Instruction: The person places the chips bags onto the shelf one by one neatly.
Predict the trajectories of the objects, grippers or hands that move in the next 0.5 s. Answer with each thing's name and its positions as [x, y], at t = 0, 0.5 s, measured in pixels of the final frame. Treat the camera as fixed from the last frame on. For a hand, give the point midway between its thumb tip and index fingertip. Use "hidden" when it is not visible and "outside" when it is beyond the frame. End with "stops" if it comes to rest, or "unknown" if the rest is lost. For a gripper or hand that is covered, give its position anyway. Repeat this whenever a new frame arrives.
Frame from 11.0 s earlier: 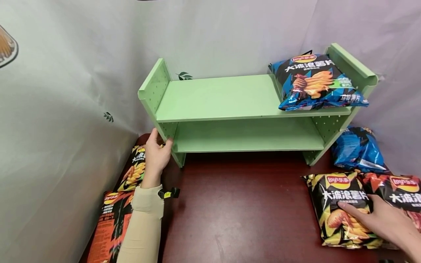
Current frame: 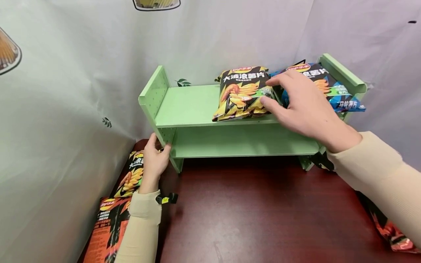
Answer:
right hand: [263, 91] [284, 122]

